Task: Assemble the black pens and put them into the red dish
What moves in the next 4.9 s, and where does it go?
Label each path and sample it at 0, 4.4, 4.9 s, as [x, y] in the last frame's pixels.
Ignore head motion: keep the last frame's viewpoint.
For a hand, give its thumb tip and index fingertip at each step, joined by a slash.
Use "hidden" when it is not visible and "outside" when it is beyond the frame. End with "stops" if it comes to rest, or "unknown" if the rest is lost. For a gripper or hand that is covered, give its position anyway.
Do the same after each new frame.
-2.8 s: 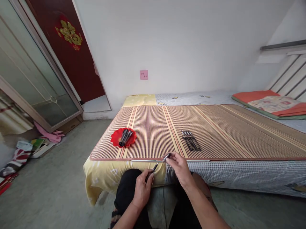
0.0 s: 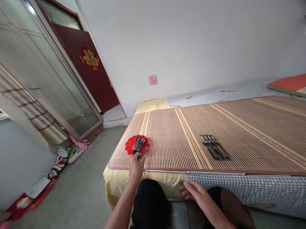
pen barrel with black grip: [211, 151] [200, 149] [186, 145]

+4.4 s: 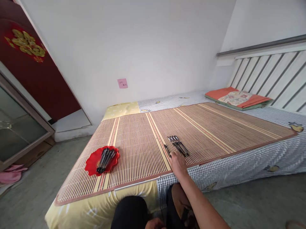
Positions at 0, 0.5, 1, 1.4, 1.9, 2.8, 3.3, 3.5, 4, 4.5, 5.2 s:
pen barrel with black grip: [168, 151] [156, 150] [136, 143] [134, 140] [131, 141] [141, 142] [143, 143] [143, 143] [144, 144] [149, 142] [149, 144]
thin pen refill: hidden hidden [166, 150] [153, 137] [139, 133] [152, 133] [154, 128] [154, 128] [152, 129] [150, 133] [151, 135]
right hand: [172, 157]/[170, 156] [161, 156]/[158, 155] [170, 153]/[170, 154] [155, 141]/[155, 144] [138, 136]/[139, 138] [157, 122]/[156, 123] [163, 120]/[161, 120] [162, 121]/[160, 121] [156, 123]/[154, 124] [151, 128]/[146, 130] [148, 130]/[149, 133]

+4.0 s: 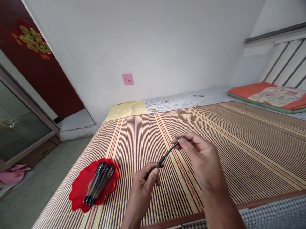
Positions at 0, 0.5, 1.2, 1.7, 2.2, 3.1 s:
pen barrel with black grip: [156, 167] [163, 167] [165, 173] [166, 171] [165, 171] [154, 166]
thin pen refill: [172, 149] [166, 152] [168, 157] [167, 153] [166, 154] [155, 148]
left hand: [160, 168]/[164, 167] [164, 169]/[173, 172] [169, 172]/[172, 178] [169, 171]/[173, 178] [168, 172]/[173, 177] [158, 164]/[156, 161]
right hand: [178, 138]/[175, 138] [169, 145]/[160, 147] [163, 149]/[165, 152] [168, 143]/[163, 146] [164, 149]/[159, 152] [191, 147]/[185, 145]

